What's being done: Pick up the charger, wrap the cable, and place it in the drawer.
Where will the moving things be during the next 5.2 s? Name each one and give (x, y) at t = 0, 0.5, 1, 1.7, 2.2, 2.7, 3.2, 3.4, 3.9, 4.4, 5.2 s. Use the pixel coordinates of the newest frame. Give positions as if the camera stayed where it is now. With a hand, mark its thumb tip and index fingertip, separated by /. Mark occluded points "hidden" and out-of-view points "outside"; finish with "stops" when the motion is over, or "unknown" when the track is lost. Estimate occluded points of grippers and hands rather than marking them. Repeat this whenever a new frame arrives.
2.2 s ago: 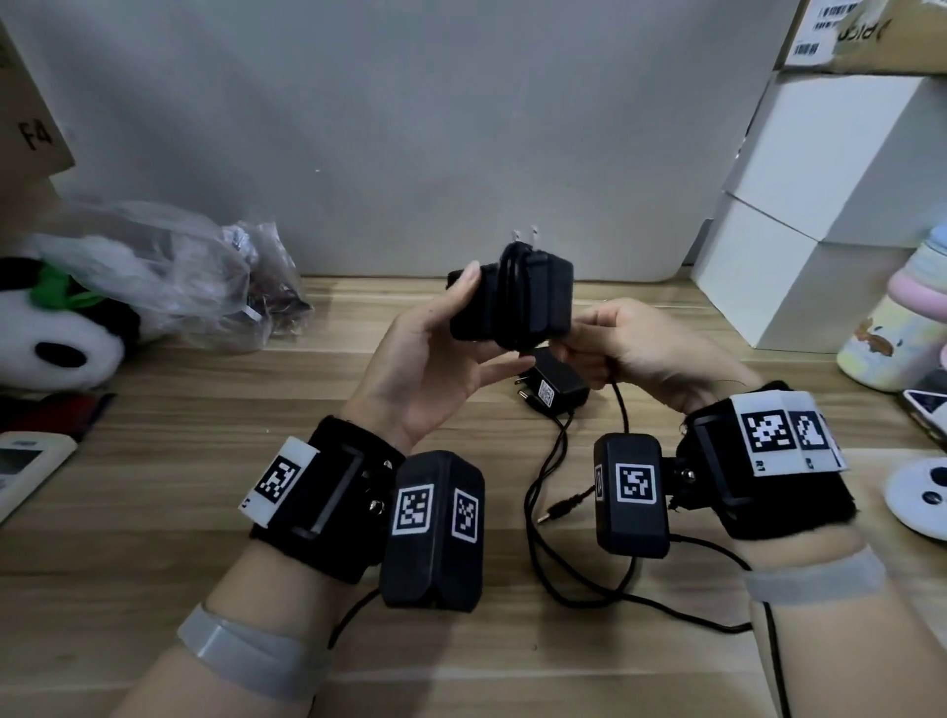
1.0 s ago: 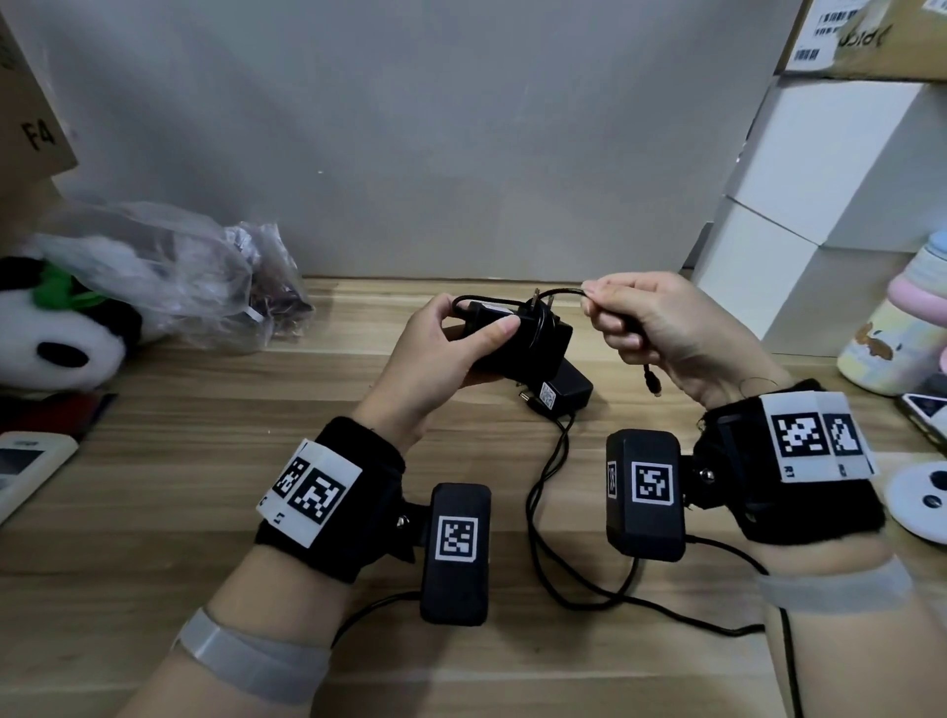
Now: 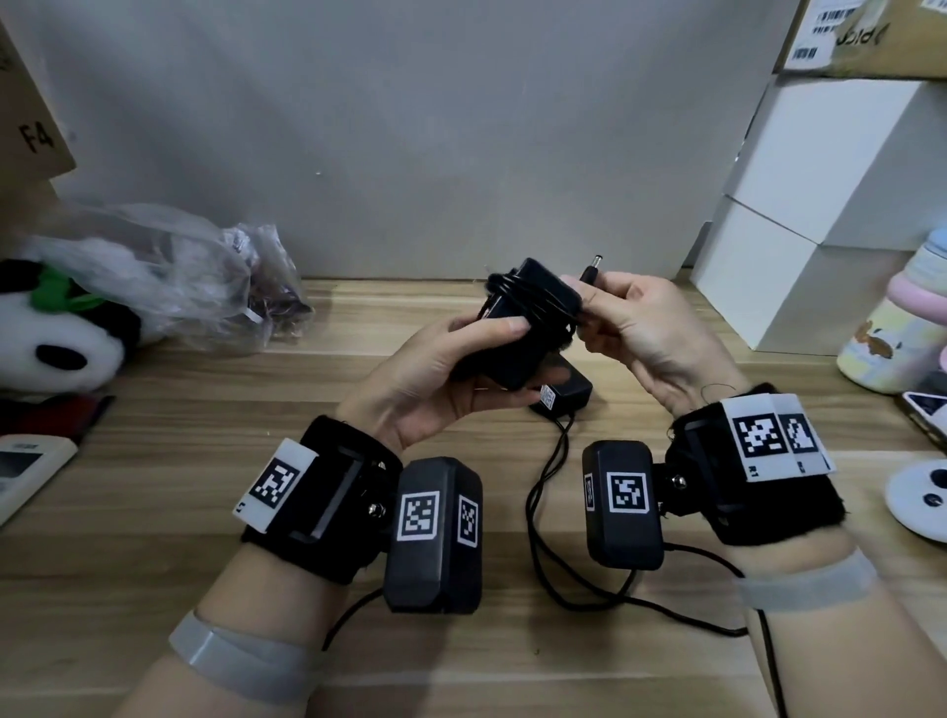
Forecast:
black charger with cable: (521, 321) (517, 335) (518, 309) (520, 351) (498, 313) (493, 306) (487, 307) (487, 308) (492, 314) (485, 315) (485, 324)
left hand: (532, 321)/(552, 321) (534, 335)/(559, 322) (501, 278)/(523, 295) (512, 313)/(525, 331) (502, 323)/(502, 318) (498, 320)/(515, 316) (494, 312)/(507, 312) (481, 301)/(509, 307) (491, 309)/(483, 290) (494, 315)/(480, 295) (491, 320)/(484, 307)
right hand: (558, 282)/(554, 294) (545, 302)/(542, 329) (555, 301)/(550, 333) (532, 349)/(542, 352) (550, 286)/(530, 273) (551, 274)/(529, 281) (522, 304)/(538, 310) (518, 305)/(536, 311) (534, 291)/(552, 295) (526, 295)/(545, 300) (518, 301)/(537, 312)

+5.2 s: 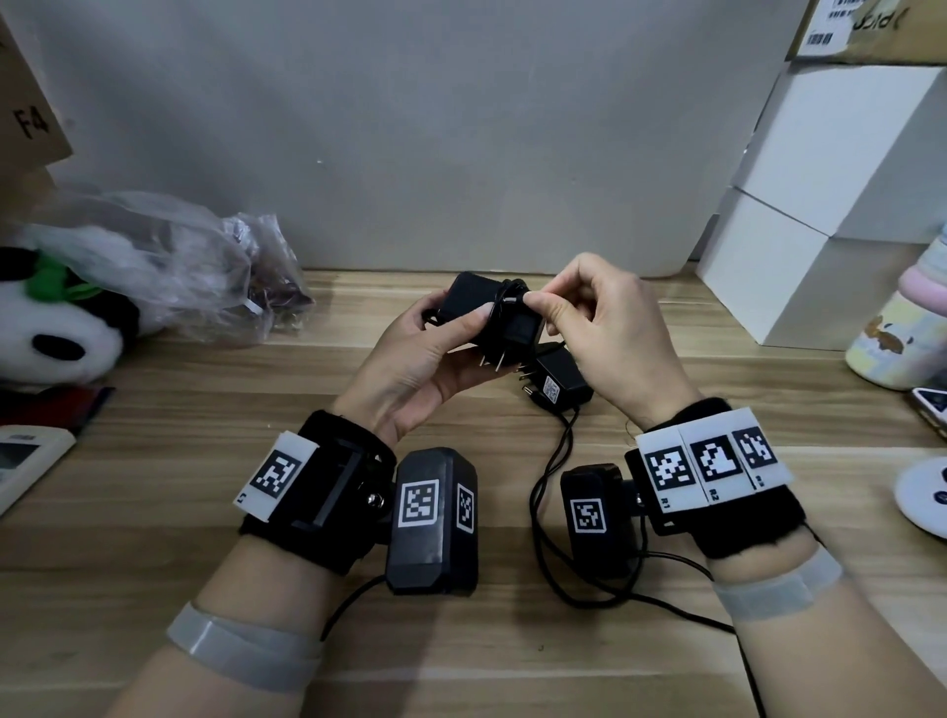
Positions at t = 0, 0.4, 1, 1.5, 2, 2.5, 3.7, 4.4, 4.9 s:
black charger with cable: (490, 315) (485, 327) (495, 334) (499, 332) (493, 342) (496, 340) (506, 363) stops
left hand: (496, 311)/(488, 298) (497, 330)/(475, 300) (512, 344)/(488, 300) (512, 337)/(502, 300) (508, 352)/(491, 303) (504, 348)/(496, 315) (508, 367)/(522, 334) (522, 374)/(518, 337) (508, 365)/(508, 332)
right hand: (523, 292)/(543, 304) (515, 325)/(533, 327) (529, 328)/(551, 330) (536, 317)/(559, 316) (525, 335)/(544, 334) (531, 318)/(522, 319) (539, 339)/(542, 337) (518, 344)/(515, 315) (534, 348)/(530, 329)

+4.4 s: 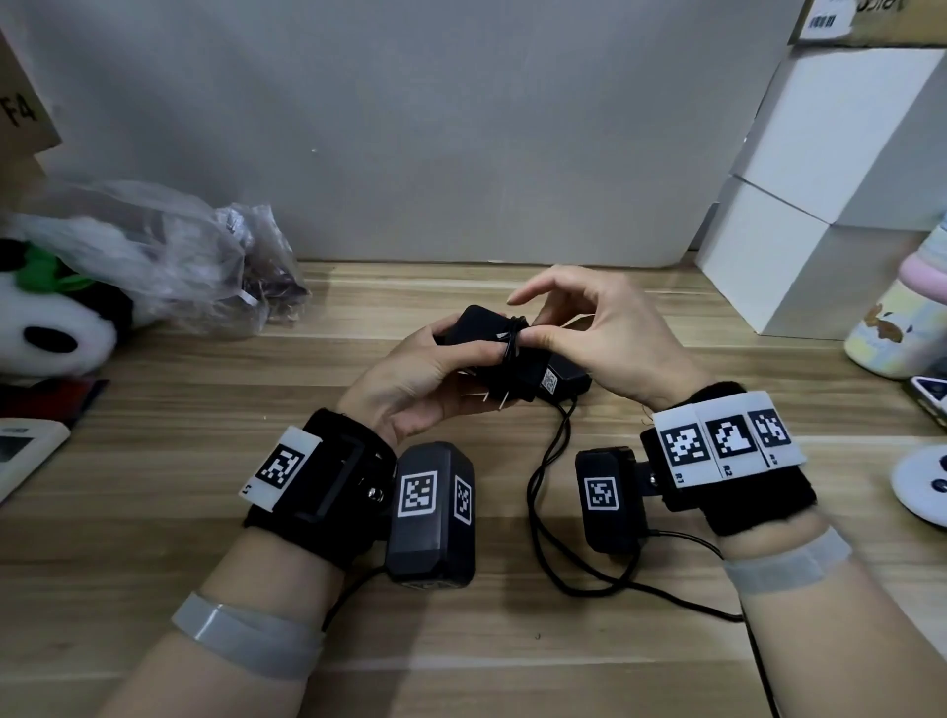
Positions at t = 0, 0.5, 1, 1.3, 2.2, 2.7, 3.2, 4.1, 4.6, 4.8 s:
black charger with cable: (497, 351) (496, 355) (495, 357) (501, 392) (505, 386) (514, 383) (517, 390) (516, 411) (620, 536) hidden
left hand: (519, 363)/(515, 327) (505, 355)/(506, 322) (504, 355)/(503, 323) (516, 382)/(496, 335) (525, 373)/(532, 345) (546, 376)/(543, 347) (537, 373)/(544, 347) (561, 388)/(561, 356) (573, 456)/(583, 418) (632, 484)/(622, 460)
right hand: (515, 334)/(512, 304) (532, 337)/(527, 318) (522, 330)/(510, 317) (509, 372)/(506, 371) (510, 351)/(515, 354) (520, 351)/(513, 345) (501, 326)/(505, 317) (492, 344)/(495, 336) (559, 372)/(573, 374) (623, 395)/(642, 385)

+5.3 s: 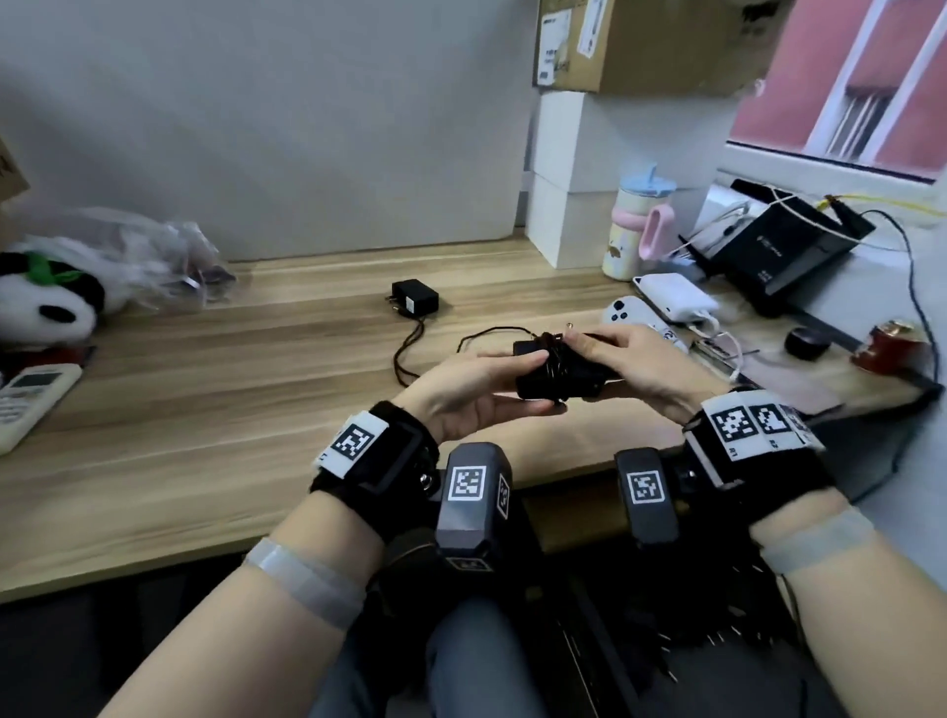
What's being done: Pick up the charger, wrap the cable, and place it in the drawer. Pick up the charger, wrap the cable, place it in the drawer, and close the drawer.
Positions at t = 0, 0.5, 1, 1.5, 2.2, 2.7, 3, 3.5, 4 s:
black charger with cable: (559, 367) (777, 566) (718, 704) (693, 688) (690, 707) hidden hidden hidden hidden
black charger with cable: (414, 298) (414, 298) (414, 298) (414, 298) (414, 298) (414, 298) (414, 298) (393, 290) (357, 250)
left hand: (542, 359)/(553, 367) (699, 525)/(705, 532) (600, 588)/(599, 592) (584, 616)/(583, 617) (606, 433)/(615, 450) (417, 276)/(425, 280) (372, 283)/(377, 284) (356, 291)/(361, 291) (347, 245)/(350, 256)
right hand: (556, 329)/(546, 342) (751, 528)/(735, 544) (709, 696)/(709, 695) (674, 706)/(684, 698) (647, 444)/(657, 470) (457, 300)/(457, 311) (412, 283)/(419, 287) (391, 296)/(413, 294) (361, 259)/(361, 240)

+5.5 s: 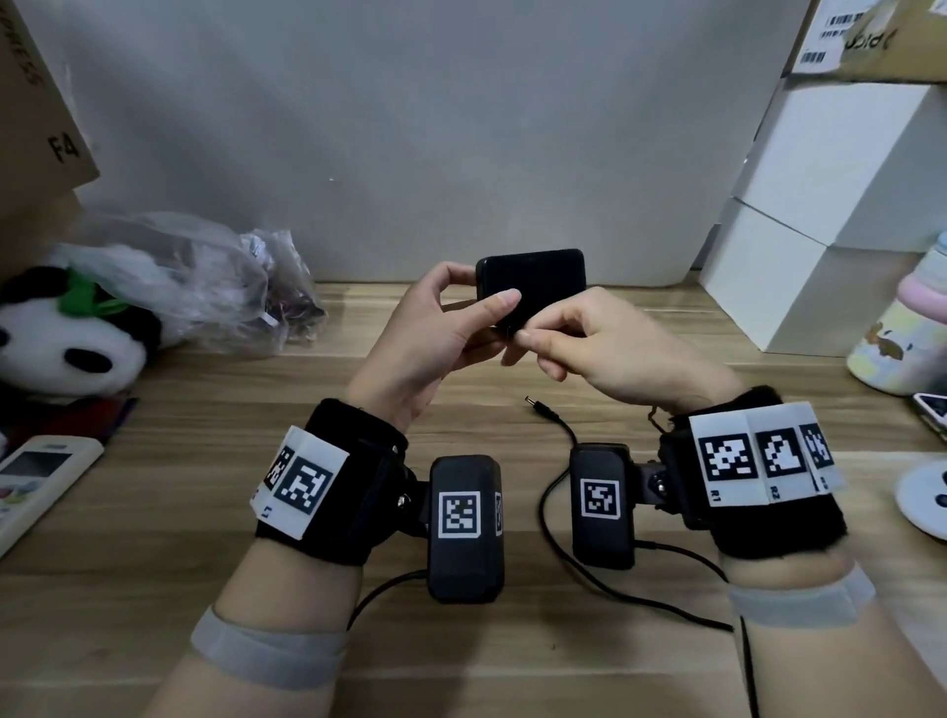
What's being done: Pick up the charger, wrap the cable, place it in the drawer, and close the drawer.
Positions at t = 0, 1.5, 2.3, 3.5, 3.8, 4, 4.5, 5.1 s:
black charger with cable: (531, 290) (506, 244) (546, 242) (561, 302) (539, 248) (511, 236) (523, 286) (567, 334)
left hand: (514, 295)/(495, 282) (484, 267)/(468, 250) (515, 276)/(514, 260) (519, 286)/(533, 287) (504, 270)/(526, 263) (487, 264)/(503, 257) (496, 293)/(495, 270) (531, 335)/(545, 307)
right hand: (512, 332)/(509, 371) (513, 308)/(510, 342) (565, 296)/(566, 322) (586, 245)/(586, 288) (561, 292)/(555, 330) (523, 302)/(506, 335) (549, 279)/(550, 325) (576, 251)/(581, 294)

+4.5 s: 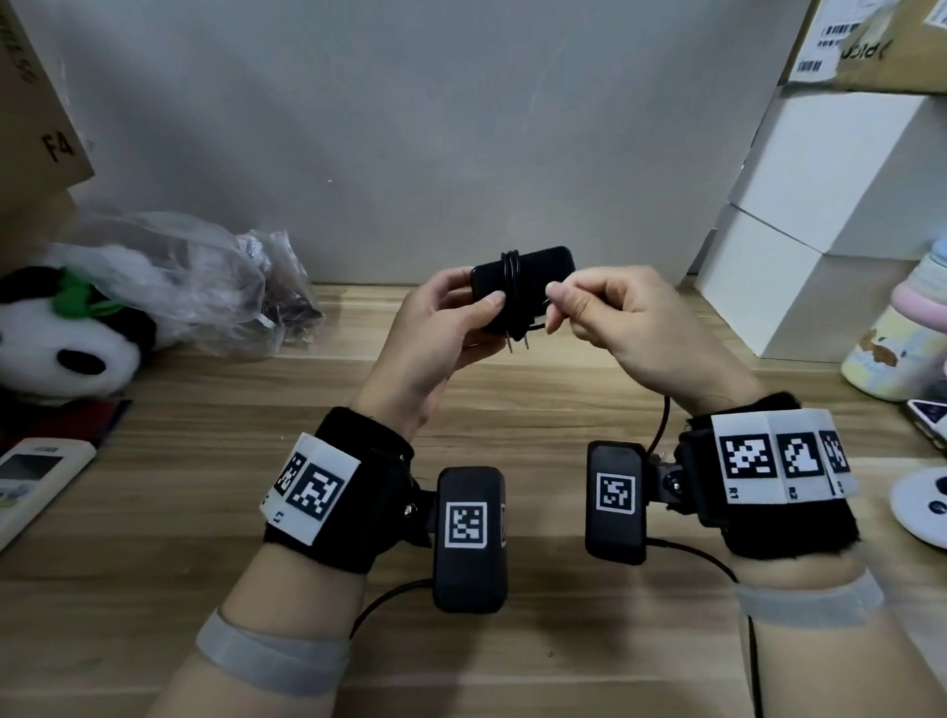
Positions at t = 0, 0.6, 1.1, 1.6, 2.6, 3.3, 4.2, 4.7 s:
black charger with cable: (522, 290) (566, 339) (544, 267) (527, 289) (556, 302) (543, 283) (537, 295) (531, 315)
left hand: (496, 297)/(495, 274) (531, 340)/(544, 312) (512, 291)/(515, 261) (504, 291)/(496, 256) (539, 336)/(523, 282) (532, 311)/(523, 264) (531, 335)/(537, 270) (514, 348)/(537, 277)
right hand: (549, 285)/(550, 331) (577, 257)/(581, 300) (547, 324)/(540, 347) (535, 320)/(520, 353) (573, 254)/(568, 268) (552, 255)/(539, 242) (583, 239)/(577, 225) (561, 288)/(557, 293)

